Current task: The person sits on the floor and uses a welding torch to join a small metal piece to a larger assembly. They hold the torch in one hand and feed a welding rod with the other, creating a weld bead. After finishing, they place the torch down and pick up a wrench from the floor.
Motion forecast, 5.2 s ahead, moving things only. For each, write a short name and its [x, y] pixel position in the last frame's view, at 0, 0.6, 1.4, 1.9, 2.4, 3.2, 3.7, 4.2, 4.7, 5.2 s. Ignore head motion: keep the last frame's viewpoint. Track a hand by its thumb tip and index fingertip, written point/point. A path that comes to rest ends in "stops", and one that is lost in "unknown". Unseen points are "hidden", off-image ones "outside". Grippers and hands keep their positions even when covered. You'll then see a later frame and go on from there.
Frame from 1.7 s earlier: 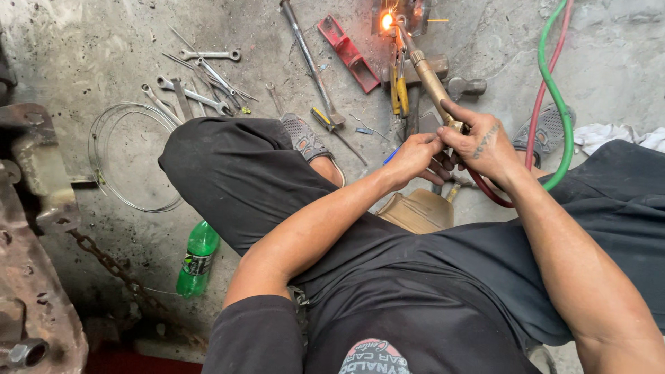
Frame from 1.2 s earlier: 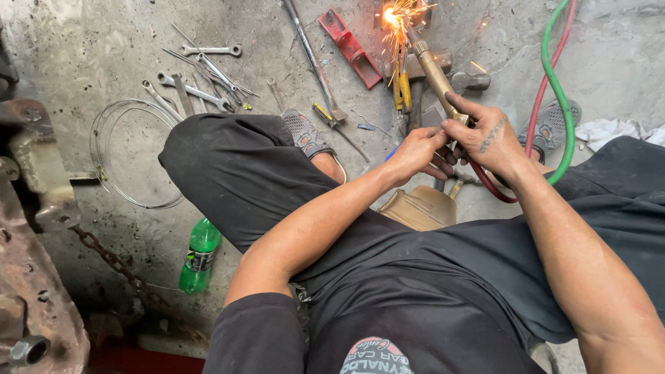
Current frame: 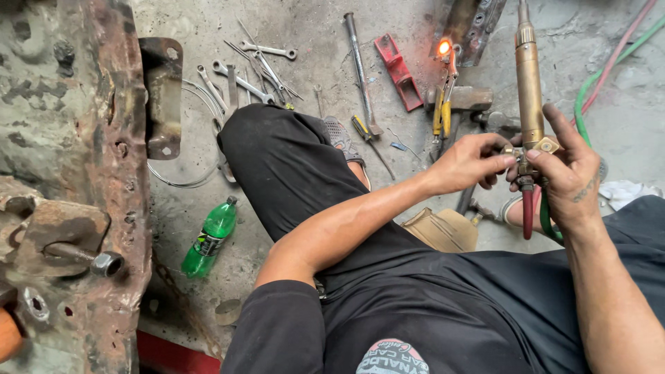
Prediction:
brass welding torch with hoses: [529, 88] [522, 97] [475, 120] [480, 126] [488, 135] stops
dark metal tongs: [270, 80] [270, 80] [270, 80] hidden hidden hidden hidden [324, 91] [384, 49] [506, 151]
left hand: [513, 160]/[514, 155] [498, 156]/[504, 114] [316, 142]/[305, 115] [528, 219]/[535, 146] [465, 61]/[444, 23] [313, 131]/[310, 134] [294, 108]/[281, 105] [324, 96]/[329, 99] [385, 112]/[391, 108] [265, 152]/[254, 156]
right hand: [532, 153]/[545, 108] [509, 132]/[511, 127] [456, 144]/[461, 131] [655, 89]/[544, 46] [591, 116]/[511, 101] [564, 159]/[541, 151] [550, 185]/[546, 184] [483, 102]/[476, 96] [400, 67]/[401, 66] [503, 176]/[507, 184]

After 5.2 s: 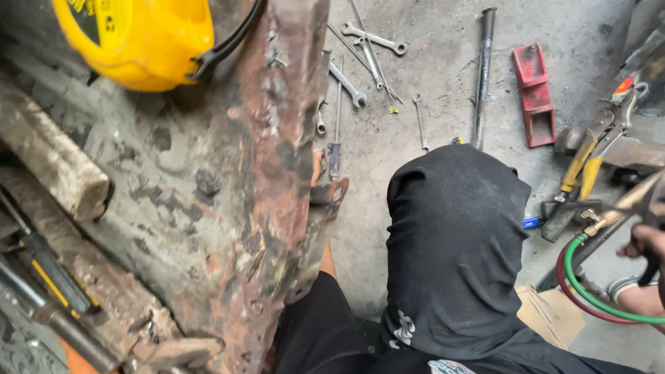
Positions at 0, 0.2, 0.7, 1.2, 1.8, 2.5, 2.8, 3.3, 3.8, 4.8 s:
dark metal tongs: [644, 213] [623, 258] [598, 255] [640, 280] [623, 288] [627, 288] [616, 294] [615, 302] [591, 293] [610, 302]
engine connecting rod: hidden hidden [350, 138] [353, 147] [343, 155] [325, 131] [330, 143] stops
thin pointed metal file: [359, 57] [359, 57] [359, 57] [359, 57] hidden hidden hidden hidden [351, 84] [365, 106]
left hand: [337, 137]/[325, 139] [325, 145]/[304, 140] [346, 156]/[327, 140] [421, 123]/[415, 109] [379, 116]/[359, 107] [326, 121]/[315, 121] [348, 98]/[335, 91] [365, 95]/[349, 90] [361, 88]/[348, 90] [359, 93]/[344, 84]
right hand: [618, 229]/[620, 240] [615, 270]/[616, 286] [600, 269]/[597, 276] [633, 289]/[632, 277] [609, 295]/[606, 286] [616, 299]/[620, 293] [605, 300]/[608, 289] [605, 313]/[607, 301] [594, 315]/[604, 298] [601, 308]/[610, 295]

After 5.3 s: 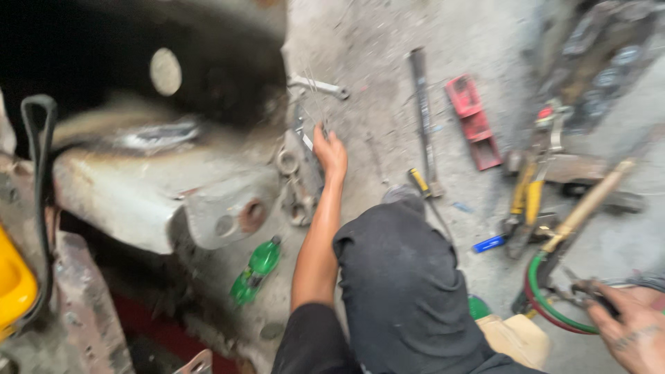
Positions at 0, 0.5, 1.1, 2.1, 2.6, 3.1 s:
dark metal tongs: [587, 291] [565, 265] [586, 284] hidden hidden hidden
thin pointed metal file: [324, 119] outside hidden hidden hidden hidden
left hand: [333, 129]/[321, 114] outside [322, 131]/[309, 125] [282, 147]/[265, 143] [270, 143]/[260, 138] [271, 140]/[263, 142]
right hand: [589, 303]/[592, 286] [572, 285]/[579, 265] [583, 285]/[585, 270] unknown

